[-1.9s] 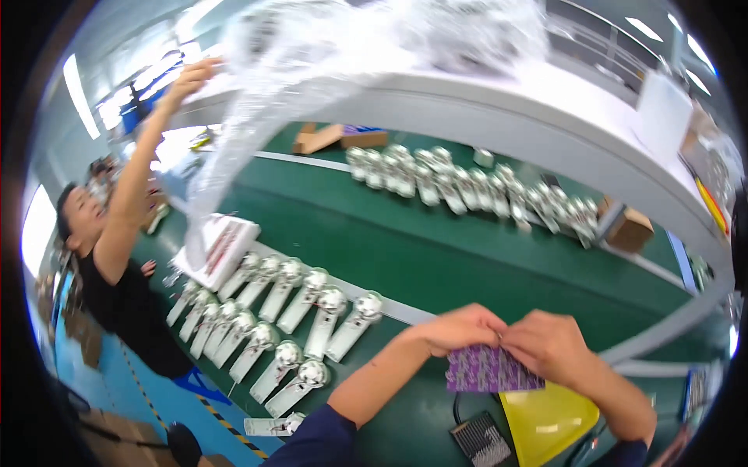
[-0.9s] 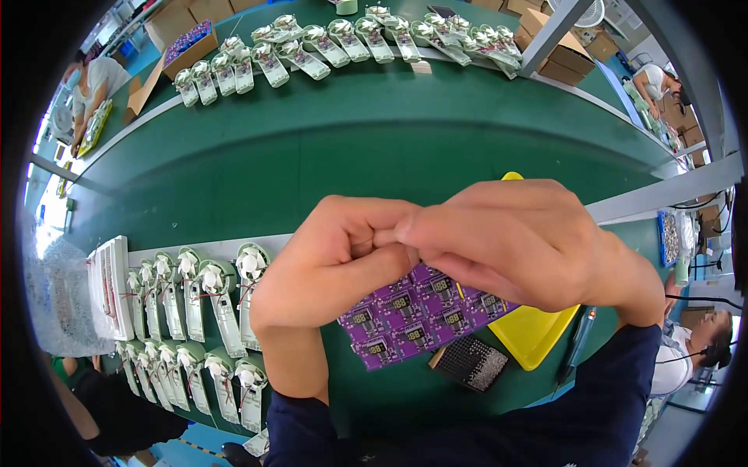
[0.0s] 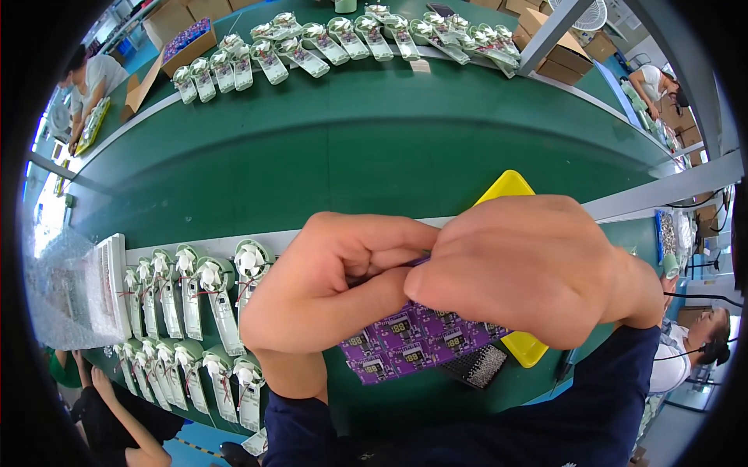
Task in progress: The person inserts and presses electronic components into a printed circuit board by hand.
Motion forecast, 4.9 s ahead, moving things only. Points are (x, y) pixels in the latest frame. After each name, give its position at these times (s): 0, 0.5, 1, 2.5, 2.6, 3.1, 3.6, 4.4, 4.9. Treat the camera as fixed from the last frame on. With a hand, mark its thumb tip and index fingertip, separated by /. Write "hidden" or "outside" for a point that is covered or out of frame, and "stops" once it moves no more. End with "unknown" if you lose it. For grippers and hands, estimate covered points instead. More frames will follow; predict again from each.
purple circuit board panel: (421, 329) (416, 335) (419, 333) (419, 174) (406, 175) (376, 168) (375, 172) (376, 178) (369, 177)
left hand: (403, 283)/(450, 236) (401, 282)/(445, 238) (404, 289)/(458, 243) (389, 156)/(392, 135) (383, 156)/(384, 136) (383, 152)/(384, 141) (375, 156)/(376, 146) (374, 162)/(374, 155) (369, 163)/(366, 156)
right hand: (444, 275)/(422, 259) (439, 288)/(420, 270) (440, 295)/(438, 271) (485, 134)/(485, 96) (475, 141)/(472, 111) (400, 155)/(398, 139) (393, 156)/(392, 150) (392, 161)/(389, 153) (382, 160)/(381, 155)

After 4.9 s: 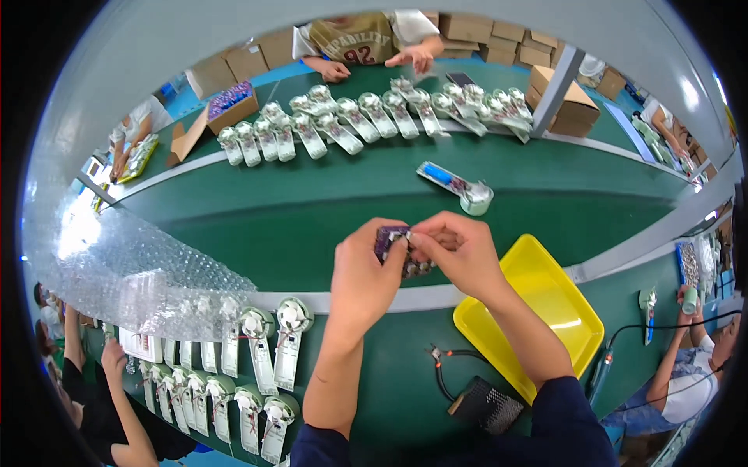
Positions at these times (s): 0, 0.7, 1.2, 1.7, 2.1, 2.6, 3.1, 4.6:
purple circuit board panel: (402, 251) (401, 255) (400, 250) (401, 250) (399, 251) (418, 266) (416, 264) (457, 285)
right hand: (413, 237)/(412, 232) (413, 245)/(411, 241) (414, 241)/(412, 235) (415, 240)/(412, 235) (412, 242)/(409, 237) (428, 245)/(426, 229) (432, 251)/(430, 235) (470, 277)/(466, 249)

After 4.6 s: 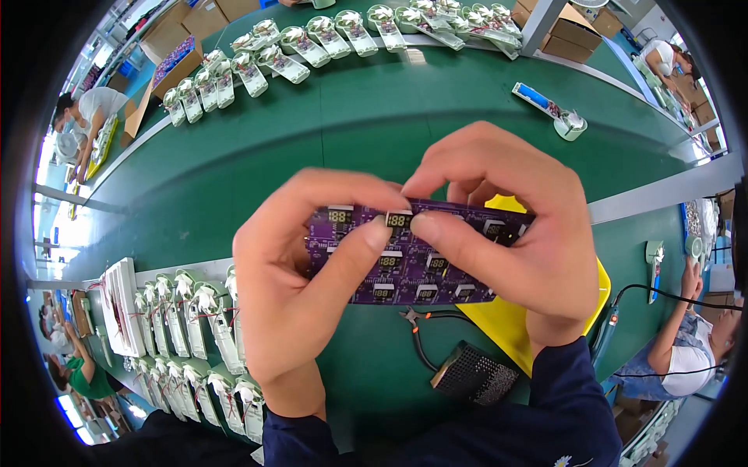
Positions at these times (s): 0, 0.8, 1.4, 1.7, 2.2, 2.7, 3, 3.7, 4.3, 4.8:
purple circuit board panel: (409, 252) (404, 248) (391, 201) (392, 191) (385, 193) (384, 194) (384, 186) (373, 133) (337, 128) (337, 133)
left hand: (382, 230)/(373, 192) (381, 234)/(384, 202) (353, 220)/(347, 149) (367, 214)/(321, 123) (357, 213)/(312, 138) (359, 212)/(313, 148) (368, 214)/(331, 161) (347, 175)/(321, 133) (324, 156)/(297, 106) (323, 151)/(284, 106)
right hand: (433, 236)/(421, 192) (415, 238)/(418, 195) (420, 220)/(418, 195) (415, 211)/(445, 148) (400, 214)/(435, 135) (397, 212)/(436, 136) (394, 207)/(437, 132) (366, 185)/(359, 164) (394, 170)/(392, 163) (374, 173)/(388, 115)

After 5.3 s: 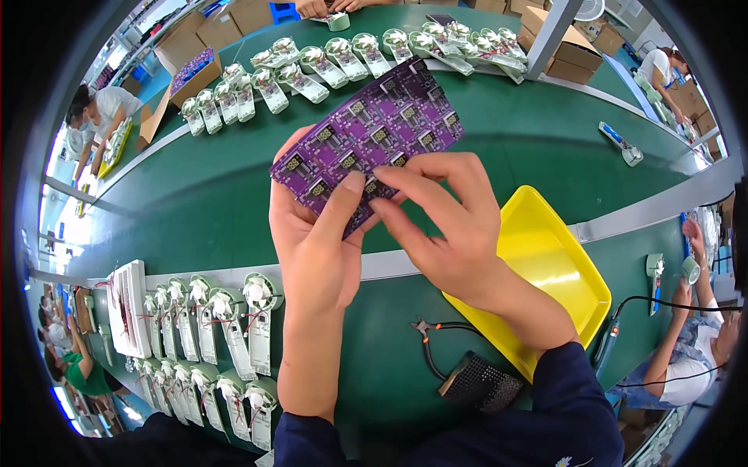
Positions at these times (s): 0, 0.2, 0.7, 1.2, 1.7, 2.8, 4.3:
purple circuit board panel: (368, 144) (385, 141) (371, 149) (371, 145) (368, 148) (374, 151) (401, 161)
left hand: (354, 177)/(320, 130) (371, 176)/(337, 130) (355, 179)/(335, 157) (361, 182)/(329, 149) (360, 182)/(327, 148) (376, 177)/(360, 144) (386, 171)/(387, 138)
right hand: (387, 203)/(381, 173) (398, 197)/(398, 169) (386, 200)/(388, 180) (392, 194)/(394, 175) (396, 198)/(394, 180) (400, 186)/(400, 180) (391, 171)/(390, 166)

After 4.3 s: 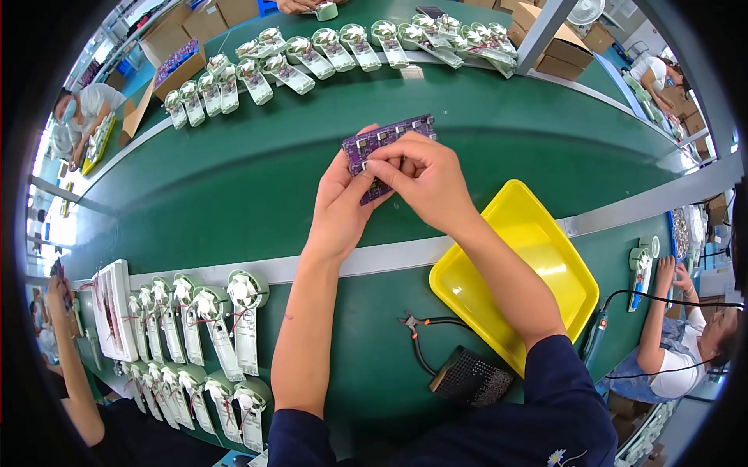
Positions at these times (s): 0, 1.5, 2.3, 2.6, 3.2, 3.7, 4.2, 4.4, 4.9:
purple circuit board panel: (386, 154) (396, 170) (392, 184) (396, 186) (389, 185) (390, 190) (390, 195) (390, 185) (389, 146)
left hand: (370, 165)/(372, 131) (383, 187)/(397, 133) (368, 188)/(381, 133) (372, 175)/(394, 136) (380, 165)/(402, 146) (382, 168)/(403, 151) (380, 172)/(400, 154) (384, 169)/(406, 144) (378, 216)/(356, 141)
right hand: (375, 165)/(375, 159) (392, 189)/(394, 178) (403, 150)/(396, 138) (399, 155)/(395, 136) (399, 166)/(395, 153) (401, 170)/(395, 157) (402, 176)/(396, 164) (407, 173)/(405, 147) (390, 230)/(395, 194)

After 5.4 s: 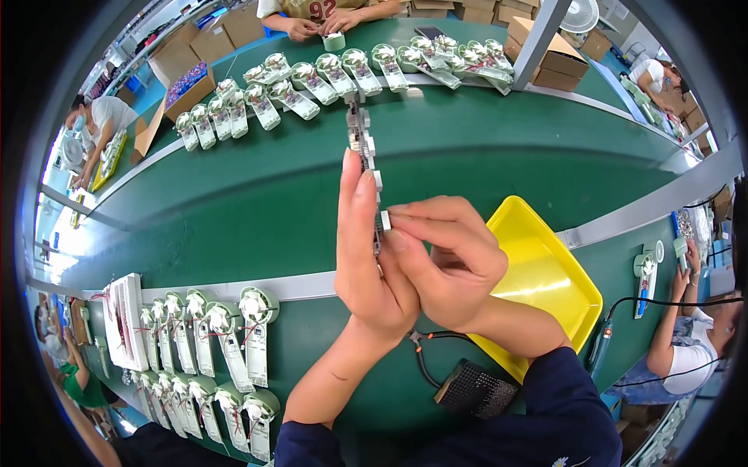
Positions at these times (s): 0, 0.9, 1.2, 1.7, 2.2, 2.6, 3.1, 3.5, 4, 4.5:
purple circuit board panel: (366, 169) (343, 182) outside outside hidden hidden outside outside (407, 443) (376, 268)
left hand: (382, 226)/(359, 171) (376, 240)/(346, 173) outside outside unknown
right hand: (397, 236)/(395, 216) (393, 238)/(400, 214) outside unknown

